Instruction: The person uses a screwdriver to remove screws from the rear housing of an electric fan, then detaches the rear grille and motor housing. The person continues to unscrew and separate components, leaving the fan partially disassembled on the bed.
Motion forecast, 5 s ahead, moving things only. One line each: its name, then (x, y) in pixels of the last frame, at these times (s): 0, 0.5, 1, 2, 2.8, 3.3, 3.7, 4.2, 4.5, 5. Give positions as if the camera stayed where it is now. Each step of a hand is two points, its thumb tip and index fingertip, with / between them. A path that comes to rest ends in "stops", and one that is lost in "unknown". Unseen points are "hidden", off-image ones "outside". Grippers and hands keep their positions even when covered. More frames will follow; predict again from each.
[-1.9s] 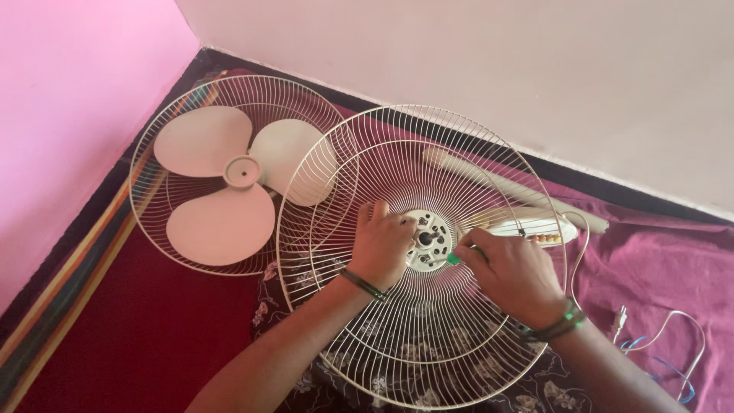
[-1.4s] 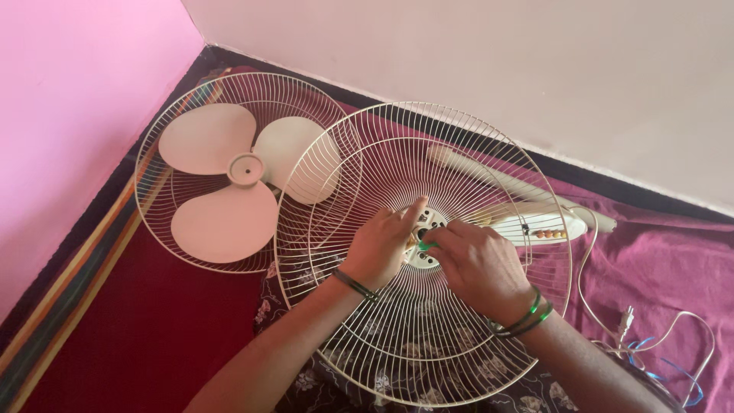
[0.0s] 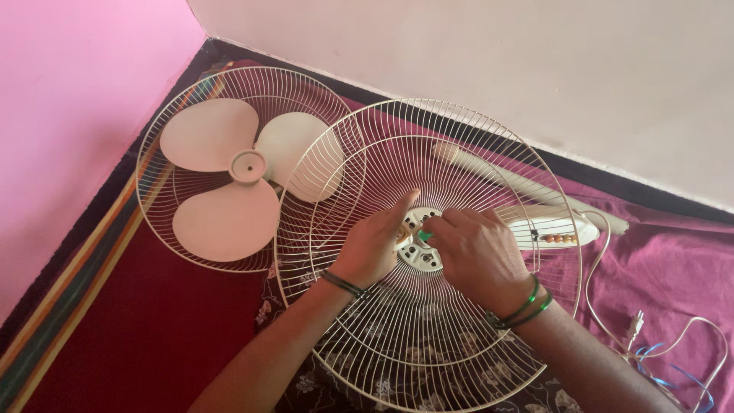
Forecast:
green-handled screwdriver: (425, 236) (425, 236) (424, 237) (449, 224) (628, 270) (584, 286) (580, 323) stops
small beige hub collar: (403, 236) (403, 236) (402, 236) (404, 236) (398, 240) (399, 241) (399, 238) (412, 242) (414, 245) (425, 234)
left hand: (398, 240)/(413, 190) (398, 248)/(412, 193) (401, 248)/(414, 196) (398, 252)/(410, 199) (415, 257)/(410, 204) (415, 257)/(409, 207) (416, 257)/(410, 203) (430, 268)/(425, 196) (432, 264)/(437, 196) (425, 248)/(431, 207)
right hand: (431, 237)/(431, 235) (443, 240)/(423, 233) (421, 238)/(429, 240) (441, 212)/(438, 223) (621, 274)/(613, 270) (576, 276)/(565, 277) (599, 276)/(602, 267) (451, 268)/(447, 246) (425, 256)/(419, 240) (441, 245)/(434, 242)

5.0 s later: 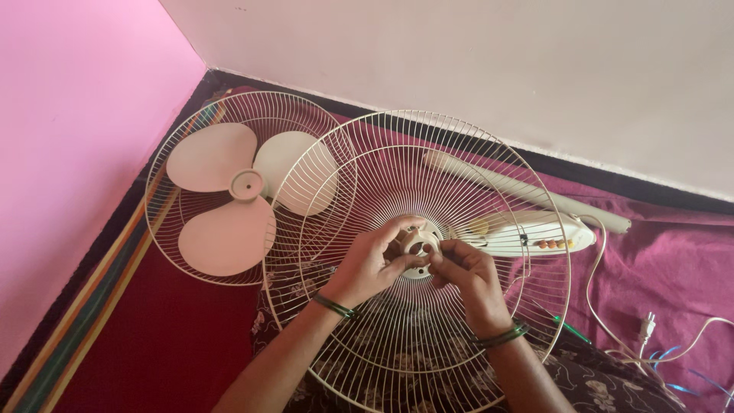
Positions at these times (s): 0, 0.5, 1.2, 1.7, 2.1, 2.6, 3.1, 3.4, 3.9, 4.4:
left hand: (420, 260)/(422, 219) (424, 272)/(423, 221) (416, 265)/(423, 224) (414, 262)/(423, 223) (417, 261)/(422, 222) (405, 260)/(421, 224) (400, 257)/(415, 227) (405, 263)/(417, 228) (398, 257)/(407, 220) (401, 253)/(411, 219)
right hand: (437, 257)/(430, 254) (440, 246)/(430, 252) (433, 250)/(433, 237) (431, 257)/(433, 237) (430, 255)/(432, 239) (427, 258)/(433, 244) (428, 261)/(435, 256) (424, 265)/(432, 261) (433, 262)/(433, 258) (437, 261)/(432, 255)

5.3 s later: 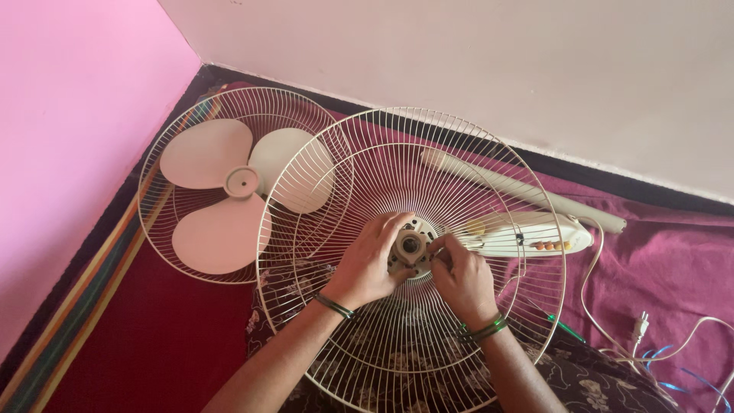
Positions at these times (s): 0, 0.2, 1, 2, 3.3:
left hand: (416, 275)/(409, 216) (409, 270)/(410, 215) (414, 279)/(411, 215) (397, 254)/(407, 215) (408, 274)/(410, 216)
right hand: (439, 261)/(433, 247) (439, 263)/(432, 232) (446, 260)/(434, 256) (443, 259)/(433, 255) (441, 265)/(435, 243)

